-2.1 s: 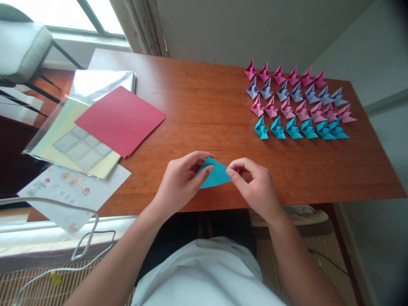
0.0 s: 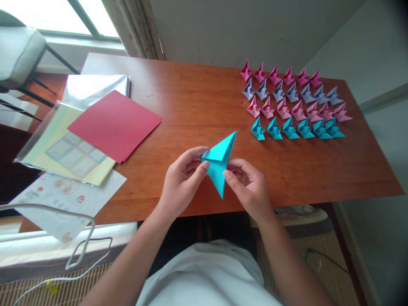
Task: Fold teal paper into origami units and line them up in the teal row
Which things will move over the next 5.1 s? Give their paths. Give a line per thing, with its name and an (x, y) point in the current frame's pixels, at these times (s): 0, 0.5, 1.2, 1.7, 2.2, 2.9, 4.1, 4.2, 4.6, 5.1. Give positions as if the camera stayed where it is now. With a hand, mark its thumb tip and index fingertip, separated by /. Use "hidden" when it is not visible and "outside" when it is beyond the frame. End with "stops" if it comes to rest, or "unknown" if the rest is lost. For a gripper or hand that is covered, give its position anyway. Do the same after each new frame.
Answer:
teal origami paper sheet: (218, 164) (217, 168) (216, 164) (225, 166) (224, 177) (219, 179) (218, 183) (221, 184) (225, 184) (221, 182)
left hand: (213, 163)/(210, 151) (221, 175)/(220, 156) (218, 172)/(217, 155) (228, 183)/(223, 157) (216, 177)/(223, 159) (203, 170)/(217, 161) (218, 182)/(223, 170) (219, 183)/(225, 169) (218, 179)/(219, 171) (224, 183)/(220, 181)
right hand: (223, 173)/(221, 170) (216, 180)/(216, 165) (222, 174)/(217, 165) (222, 175)/(218, 165) (227, 170)/(220, 157) (228, 173)/(218, 164) (222, 169)/(221, 158) (220, 170)/(220, 160) (225, 170)/(222, 169) (224, 174)/(222, 173)

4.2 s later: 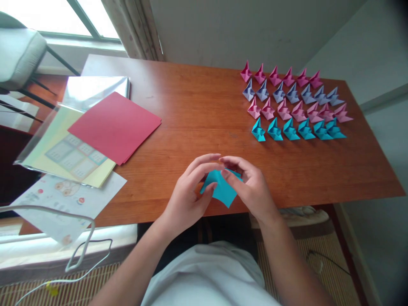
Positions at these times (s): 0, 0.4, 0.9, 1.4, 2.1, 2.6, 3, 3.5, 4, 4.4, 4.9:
left hand: (219, 185)/(226, 170) (219, 181)/(219, 173) (225, 185)/(220, 183) (224, 185)/(219, 186) (222, 188)/(221, 191) (220, 186)/(222, 188) (217, 185)/(219, 189) (219, 188)/(216, 193) (217, 183)/(215, 189) (215, 181)/(215, 184) (210, 173)/(208, 175)
right hand: (221, 172)/(220, 162) (225, 172)/(222, 170) (225, 176)/(222, 175) (227, 174)/(225, 175) (225, 175)/(224, 176) (223, 185)/(223, 173) (223, 184)/(221, 177) (221, 181)/(220, 183) (225, 179)/(225, 182) (230, 175)/(230, 181) (232, 177)/(231, 183)

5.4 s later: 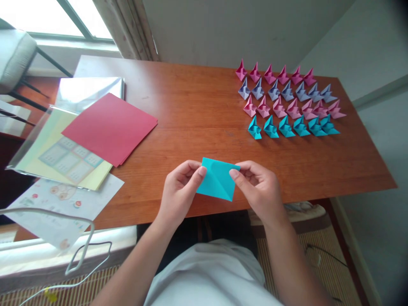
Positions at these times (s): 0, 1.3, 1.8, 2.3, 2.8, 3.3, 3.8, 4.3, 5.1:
teal origami paper sheet: (217, 178) (209, 164) stops
left hand: (210, 169)/(206, 177) (208, 179)/(214, 166) (220, 204)/(214, 167) (206, 171)/(213, 165) (208, 172)/(221, 160) (210, 185)/(227, 174) (203, 175)/(211, 159) (203, 198)/(197, 171) (227, 202)/(226, 166)
right hand: (231, 172)/(230, 176) (209, 147)/(209, 152) (205, 143)/(213, 147) stops

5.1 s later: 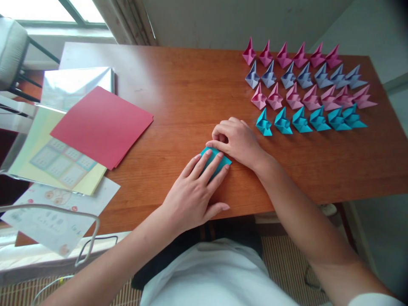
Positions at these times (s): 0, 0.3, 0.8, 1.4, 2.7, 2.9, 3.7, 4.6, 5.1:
right hand: (207, 141)/(217, 143) (207, 141)/(217, 144) (224, 146)/(227, 151) (230, 157)/(234, 162) (218, 147)/(227, 149) (216, 141)/(224, 146) (234, 162)/(229, 159) (234, 166)/(226, 151) (225, 171)/(215, 172)

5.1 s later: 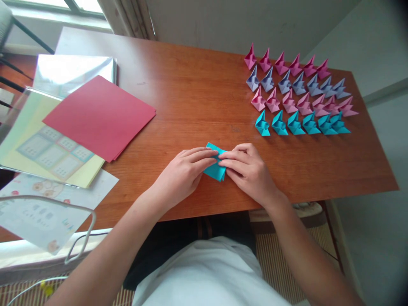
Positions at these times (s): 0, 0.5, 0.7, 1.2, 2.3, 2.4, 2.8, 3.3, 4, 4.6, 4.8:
left hand: (203, 166)/(220, 163) (212, 180)/(223, 171) (222, 180)/(221, 169) (217, 169)/(217, 171) (215, 169)/(219, 171) (215, 169)/(219, 173) (219, 166)/(221, 174) (199, 171)/(201, 172) (187, 173)/(191, 177) (214, 159)/(212, 156) (214, 159)/(211, 160)
right hand: (225, 167)/(216, 168) (225, 169)/(217, 172) (225, 167)/(218, 170) (228, 172)/(225, 165) (227, 167)/(224, 168) (227, 167)/(224, 168) (226, 167)/(223, 168) (225, 166)/(224, 168) (224, 162)/(223, 167) stops

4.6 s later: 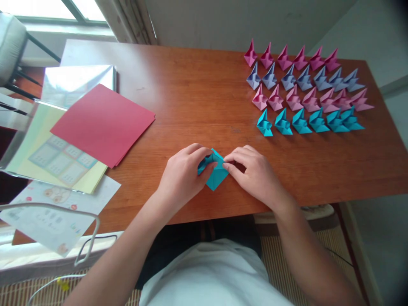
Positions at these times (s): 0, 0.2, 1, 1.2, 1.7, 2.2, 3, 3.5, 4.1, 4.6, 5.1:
left hand: (214, 162)/(213, 159) (214, 162)/(211, 163) (214, 158)/(209, 164) (214, 158)/(208, 165) (207, 162)/(210, 149) (207, 161)/(210, 151) (227, 188)/(221, 160) (229, 189)/(221, 161) (228, 189)/(220, 161) (228, 189)/(220, 161) (236, 195)/(220, 163)
right hand: (225, 165)/(224, 169) (225, 164)/(227, 169) (224, 160)/(224, 162) (219, 154)/(218, 156) (217, 150)/(217, 156) (216, 150)/(216, 153) (217, 148)/(217, 152) (218, 148)/(216, 152) (216, 146)/(215, 151) stops

